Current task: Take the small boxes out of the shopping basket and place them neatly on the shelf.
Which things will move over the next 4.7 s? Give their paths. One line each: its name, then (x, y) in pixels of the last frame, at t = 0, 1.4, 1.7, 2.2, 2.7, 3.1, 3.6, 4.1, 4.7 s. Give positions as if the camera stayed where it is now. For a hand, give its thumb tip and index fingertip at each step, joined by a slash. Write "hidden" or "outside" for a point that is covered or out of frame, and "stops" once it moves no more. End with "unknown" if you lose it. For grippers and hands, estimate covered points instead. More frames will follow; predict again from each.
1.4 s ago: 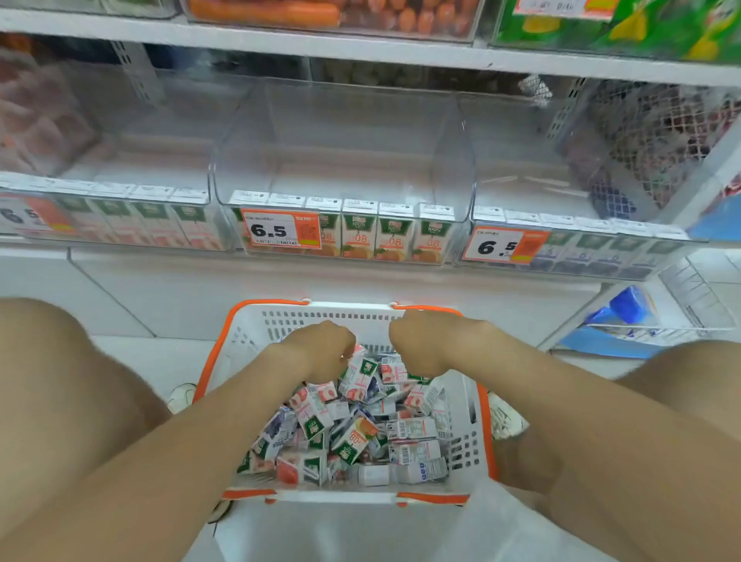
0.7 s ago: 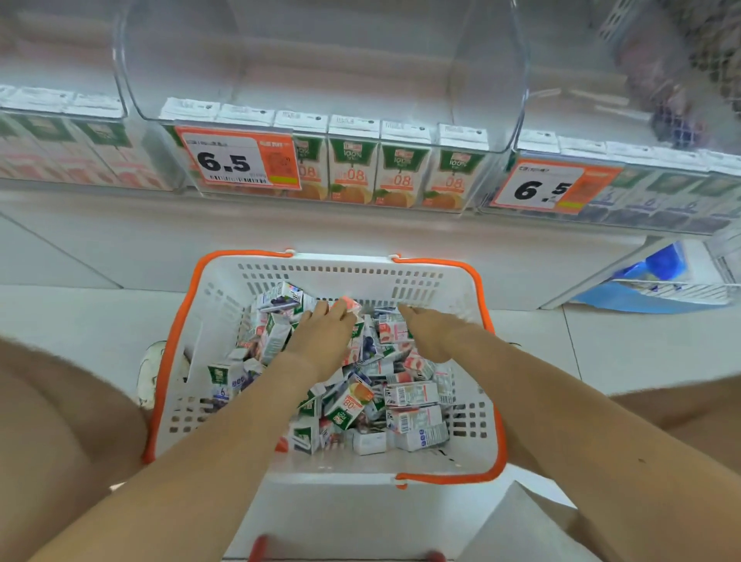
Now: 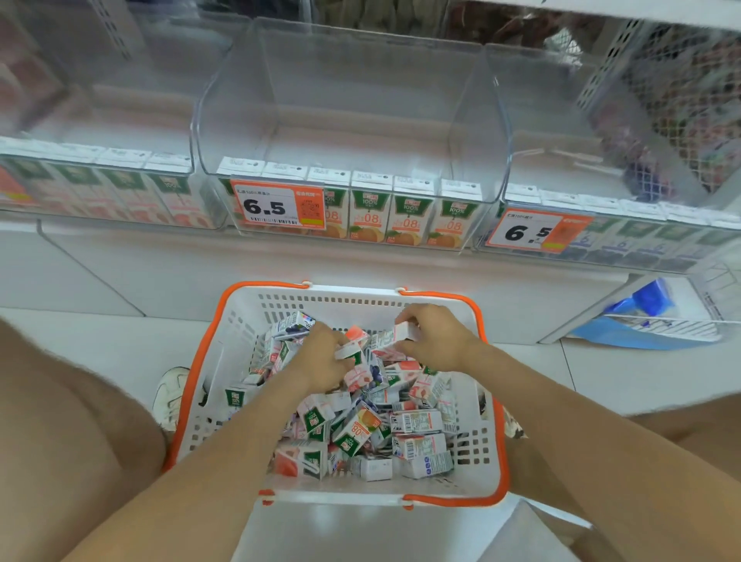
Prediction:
pink peach juice carton: (391, 337) outside outside outside stops
pink peach juice carton: (348, 351) outside outside outside (1, 92) outside outside stops
pink peach juice carton: hidden hidden hidden hidden hidden hidden hidden (299, 392) (292, 408)
purple grape juice carton: hidden hidden hidden hidden hidden hidden (276, 415) (276, 415) (260, 402)
left hand: (351, 364)/(347, 356) outside outside outside outside outside (195, 346)/(189, 340) (241, 414)/(287, 386) (259, 418)/(258, 386)
right hand: (395, 343)/(399, 322) outside outside outside (0, 93)/(7, 75) (13, 112)/(33, 132) (247, 333)/(236, 337) (305, 418)/(302, 368) (298, 420)/(299, 393)

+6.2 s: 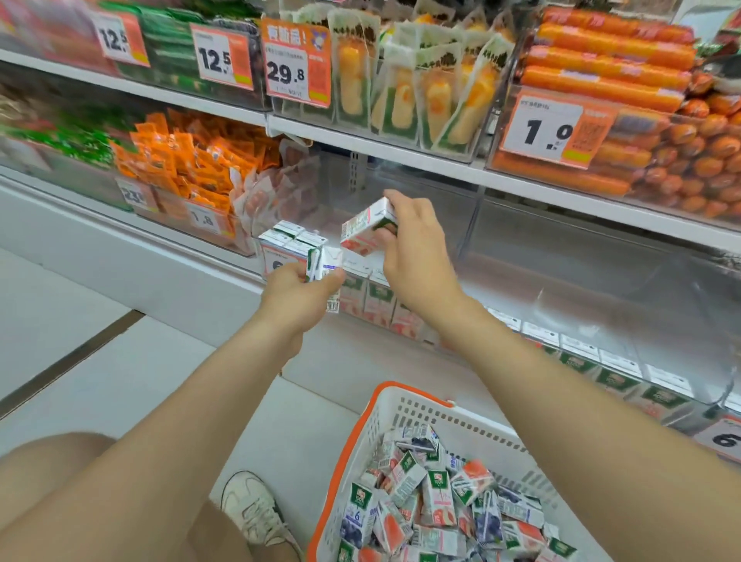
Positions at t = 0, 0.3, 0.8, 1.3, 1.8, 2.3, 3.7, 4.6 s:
pink peach juice carton: (368, 226) (344, 236) (343, 243) (341, 250) stops
purple grape juice carton: (326, 276) (313, 259) (371, 267) (572, 337) outside (716, 377) (737, 386) (737, 386)
left hand: (342, 265)/(333, 274) (315, 246)/(322, 260) (352, 256)/(361, 256) (554, 313)/(578, 302) (722, 394)/(715, 361) (725, 405)/(706, 379) (435, 540)/(458, 523) (512, 419)/(532, 436)
right hand: (390, 239)/(386, 196) (345, 242)/(357, 228) (373, 238)/(361, 231) (581, 310)/(575, 281) outside outside/(710, 382) outside (616, 490)/(587, 458)

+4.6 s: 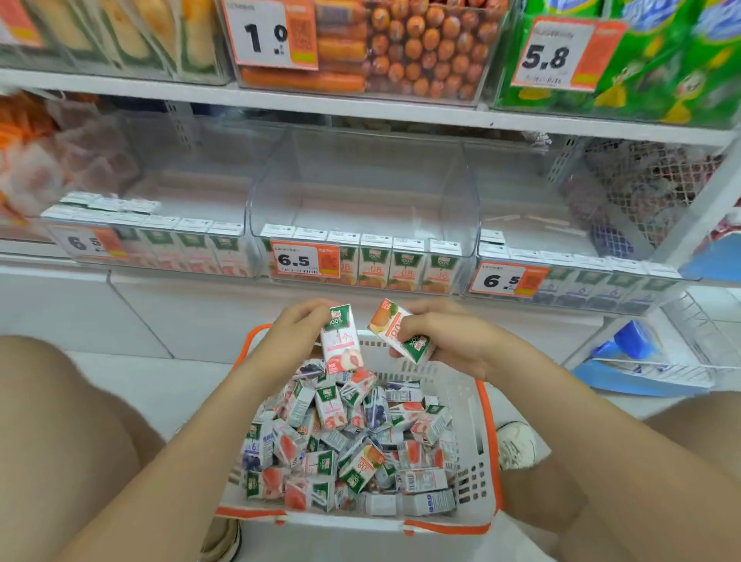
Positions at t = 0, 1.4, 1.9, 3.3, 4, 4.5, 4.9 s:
orange juice carton: (402, 330) (280, 218) hidden (284, 217) stops
pink peach juice carton: (340, 340) (249, 234) (211, 201) (169, 208) stops
pink peach juice carton: hidden hidden hidden hidden (348, 392) (349, 375) (322, 331)
purple grape juice carton: hidden hidden hidden hidden hidden (303, 351) (285, 328)
left hand: (325, 315)/(346, 324) (222, 194)/(231, 203) (153, 165)/(172, 157) (261, 383)/(274, 376) (299, 376)/(309, 354) (286, 366)/(297, 338) (289, 313)/(291, 316)
right hand: (399, 341)/(391, 327) (295, 214)/(288, 208) (191, 181)/(199, 169) (341, 362)/(339, 365) (366, 408)/(357, 378) (360, 369)/(362, 384) (317, 323)/(316, 334)

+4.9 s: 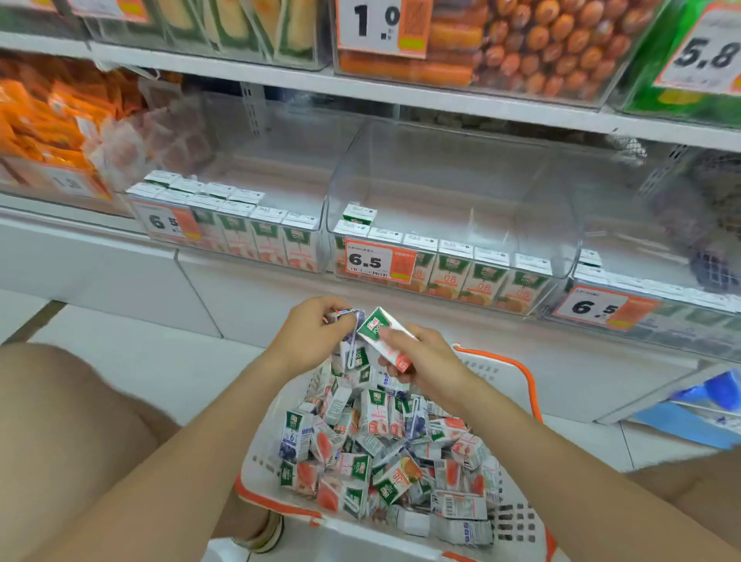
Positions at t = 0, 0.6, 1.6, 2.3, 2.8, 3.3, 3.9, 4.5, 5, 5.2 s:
pink peach juice carton: (387, 338) (309, 212) hidden (276, 201) stops
purple grape juice carton: (348, 330) (261, 240) (290, 213) (493, 221) (667, 217) (613, 264) (621, 265) stops
left hand: (355, 315)/(356, 319) (254, 221)/(251, 214) (266, 194)/(281, 209) (473, 220)/(485, 215) (572, 267)/(590, 244) (558, 290)/(597, 258) (405, 353)/(418, 364) (375, 417)/(379, 391) (367, 431)/(373, 410) (372, 431)/(377, 409)
right hand: (383, 330)/(379, 341) (297, 209)/(302, 185) (316, 182)/(300, 166) (503, 194)/(504, 194) (672, 209)/(679, 198) (628, 263)/(605, 257) (477, 389)/(484, 398) (448, 416)/(439, 409) (426, 437)/(410, 390) (427, 433)/(410, 389)

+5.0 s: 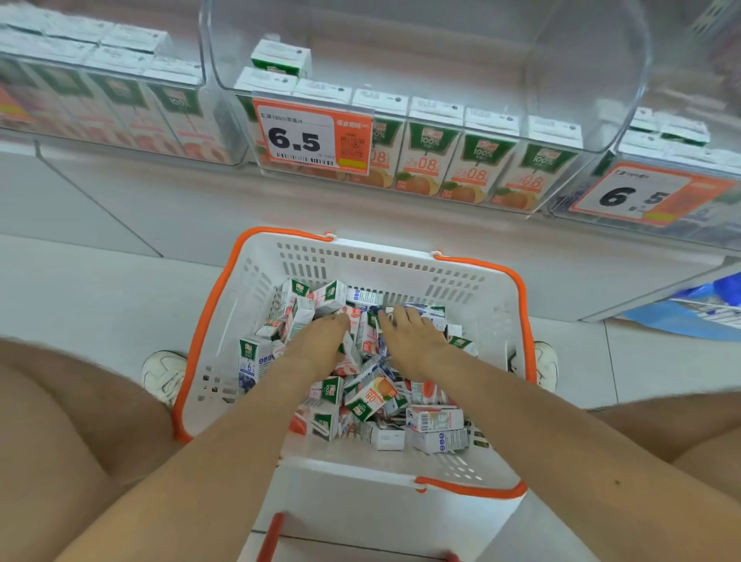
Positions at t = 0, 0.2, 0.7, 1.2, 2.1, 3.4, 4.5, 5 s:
purple grape juice carton: hidden hidden (396, 336) (438, 291) outside (735, 137) stops
pink peach juice carton: hidden hidden (352, 340) (381, 302) (606, 162) outside (194, 48) (194, 48)
left hand: (336, 354)/(341, 332) (341, 354)/(346, 331) (350, 345)/(357, 321) (389, 292)/(390, 264) (671, 113)/(662, 92) outside (214, 256)/(224, 249) (229, 348)/(260, 339)
right hand: (402, 355)/(384, 307) (402, 351)/(383, 306) (403, 354)/(393, 337) (437, 306)/(430, 273) outside outside (257, 246)/(258, 244) (326, 343)/(327, 351)

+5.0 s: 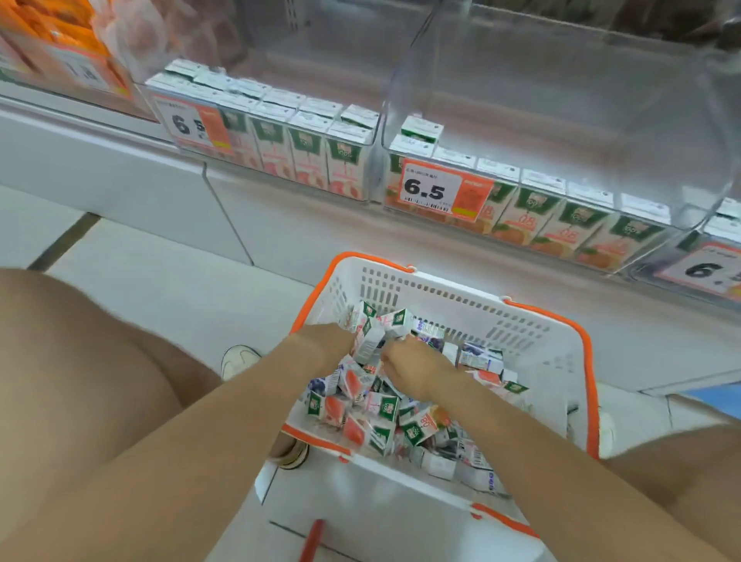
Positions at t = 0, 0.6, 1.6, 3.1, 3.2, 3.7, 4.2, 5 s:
pink peach juice carton: (354, 380) (354, 379) (484, 228) (201, 61) (201, 61) (201, 61) (201, 61) hidden
purple grape juice carton: (323, 382) (323, 375) (438, 255) (128, 60) (143, 50) (413, 69) outside outside
left hand: (315, 351)/(338, 349) (318, 354)/(341, 346) (429, 200)/(438, 206) (205, 54)/(211, 91) (219, 45)/(226, 74) (396, 72)/(394, 77) (688, 86)/(689, 114) (701, 258)/outside
right hand: (397, 363)/(396, 370) (361, 381)/(364, 362) (474, 224)/(461, 211) (223, 47)/(222, 61) (232, 22)/(215, 31) (429, 105)/(431, 57) outside outside

